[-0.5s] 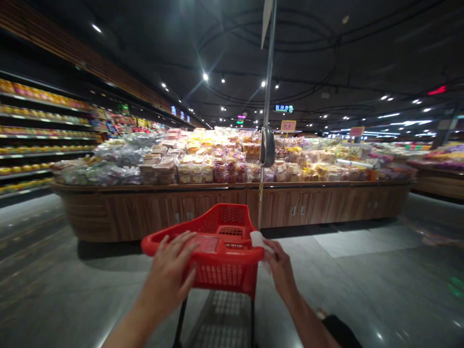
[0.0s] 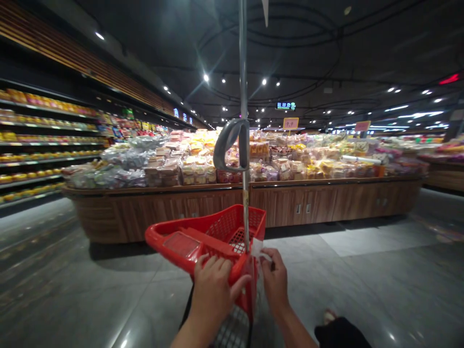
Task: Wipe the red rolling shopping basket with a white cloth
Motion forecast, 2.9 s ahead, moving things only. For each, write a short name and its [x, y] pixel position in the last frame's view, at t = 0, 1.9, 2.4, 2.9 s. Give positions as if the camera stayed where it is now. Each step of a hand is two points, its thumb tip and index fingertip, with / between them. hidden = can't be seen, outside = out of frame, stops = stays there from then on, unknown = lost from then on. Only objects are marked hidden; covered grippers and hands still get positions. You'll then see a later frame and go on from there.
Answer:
red rolling shopping basket: [223, 247] [218, 261] stops
white cloth: [257, 249] [174, 256] [184, 248] [193, 241]
left hand: [244, 274]/[234, 271] [190, 280]/[181, 279] [188, 285]/[178, 284] [192, 282]/[178, 283]
right hand: [260, 257]/[257, 254] [198, 248]/[194, 255] unknown

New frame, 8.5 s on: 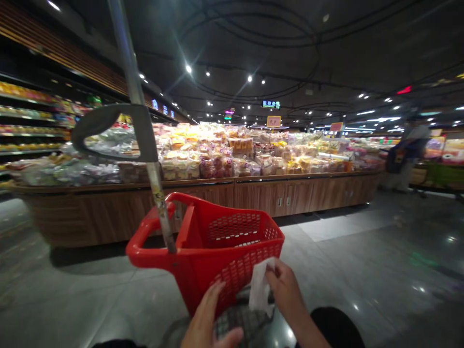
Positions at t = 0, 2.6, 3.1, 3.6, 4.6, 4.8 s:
white cloth: [261, 285] [245, 310] [254, 302] [254, 287] [246, 326] [248, 338]
right hand: [265, 267]/[263, 275] [255, 281]/[258, 293] [263, 271]/[261, 280] [263, 265]/[253, 265] [265, 299]/[257, 295] [278, 318]/[275, 330]

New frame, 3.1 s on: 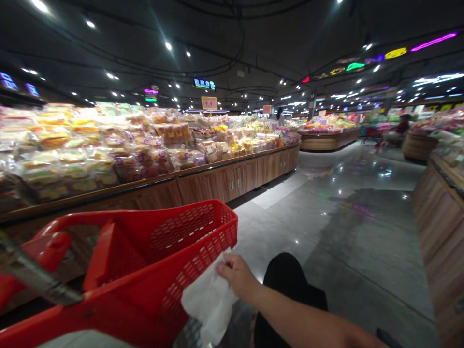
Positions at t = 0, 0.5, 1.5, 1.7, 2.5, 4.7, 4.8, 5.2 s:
red rolling shopping basket: [141, 271] [141, 271] [141, 271] [141, 271] [141, 271] hidden [146, 253] [149, 243]
white cloth: [209, 301] [204, 288] [203, 331] [204, 344] [191, 317] [193, 231] [183, 243] [135, 274]
right hand: [214, 265]/[214, 273] [209, 262]/[200, 266] [218, 292]/[211, 292] [233, 301]/[231, 315] [216, 280]/[191, 297] [198, 231]/[184, 232] [191, 240]/[176, 242] [147, 276]/[127, 271]

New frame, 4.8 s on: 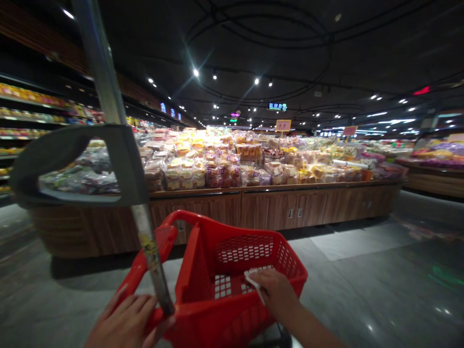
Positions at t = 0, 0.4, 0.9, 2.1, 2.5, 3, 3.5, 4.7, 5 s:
red rolling shopping basket: [228, 285] [234, 277] [236, 270] [233, 268] [230, 267] [230, 266] [227, 267] [221, 272] [222, 271]
white cloth: [254, 282] [212, 294] [217, 280] [239, 275] [238, 276] [256, 274] [255, 276] [253, 286] [276, 284]
left hand: [171, 313]/[161, 311] [191, 298]/[178, 302] [196, 298]/[183, 299] [189, 276]/[175, 288] [185, 275]/[172, 283] [178, 272]/[166, 281] [170, 274]/[162, 275] [216, 279]/[206, 286] [218, 279]/[207, 285]
right hand: [263, 284]/[247, 277] [220, 303]/[207, 286] [225, 282]/[211, 270] [241, 278]/[232, 273] [245, 280]/[235, 270] [260, 272]/[253, 268] [262, 275]/[253, 270] [262, 292]/[253, 281] [281, 291]/[273, 281]

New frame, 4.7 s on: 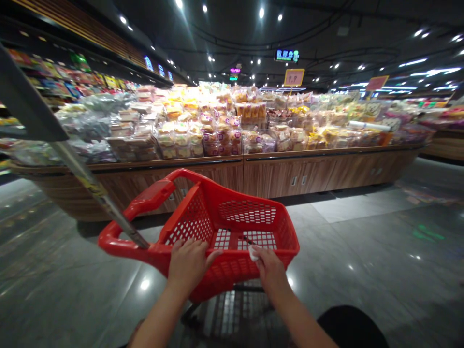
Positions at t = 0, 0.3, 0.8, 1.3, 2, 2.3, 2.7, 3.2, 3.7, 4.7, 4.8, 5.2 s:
red rolling shopping basket: [220, 242] [220, 240] [218, 239] [217, 239] [214, 236] [211, 234] [209, 235] [208, 233] [205, 233] [199, 239] [200, 239] [197, 243]
white cloth: [253, 252] [277, 250] [262, 254] [284, 264] [281, 271] [277, 276] [268, 277] [268, 270] [269, 255] [269, 250] [257, 274] [264, 248]
left hand: [214, 248]/[205, 254] [216, 248]/[206, 253] [212, 246]/[202, 252] [202, 246]/[194, 250] [223, 252]/[223, 247] [265, 265]/[257, 268] [254, 277]/[242, 278] [245, 269]/[235, 279] [234, 271]/[225, 282] [217, 284]/[209, 296] [215, 284]/[208, 296] [208, 281]/[207, 284]
right hand: [262, 258]/[253, 248] [281, 256]/[274, 247] [270, 259]/[261, 249] [288, 268]/[279, 258] [289, 279]/[278, 270] [287, 281]/[275, 272] [275, 282]/[264, 275] [276, 281]/[264, 274] [273, 265]/[263, 259] [273, 258]/[264, 254] [265, 279]/[254, 274] [273, 253]/[264, 248]

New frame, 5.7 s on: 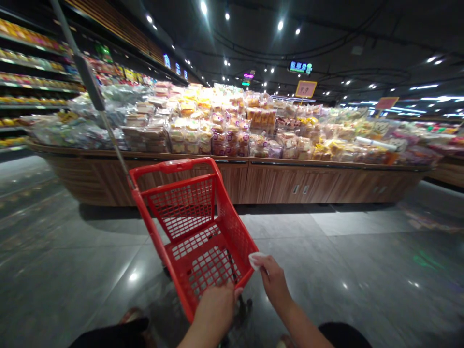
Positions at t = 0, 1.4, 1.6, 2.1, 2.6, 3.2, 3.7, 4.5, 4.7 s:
red rolling shopping basket: [197, 235] [203, 241] [204, 241] [204, 238] [202, 238] [199, 243] [199, 245] [209, 238] [211, 237]
white cloth: [255, 259] [247, 256] [245, 254] [243, 252] [239, 272] [232, 258] [228, 255] [228, 260] [228, 256]
left hand: [237, 286]/[231, 294] [217, 306]/[208, 313] [215, 304]/[205, 313] [211, 305]/[200, 311] [219, 295]/[211, 299] [229, 298]/[224, 308] [213, 322]/[207, 333] [200, 314]/[192, 326] [198, 311]/[188, 321]
right hand: [262, 265]/[252, 260] [255, 260]/[244, 258] [253, 259]/[242, 258] [250, 259]/[240, 260] [247, 278]/[236, 278] [239, 262]/[227, 259] [230, 266]/[220, 267] [231, 267]/[221, 264] [231, 260]/[222, 259]

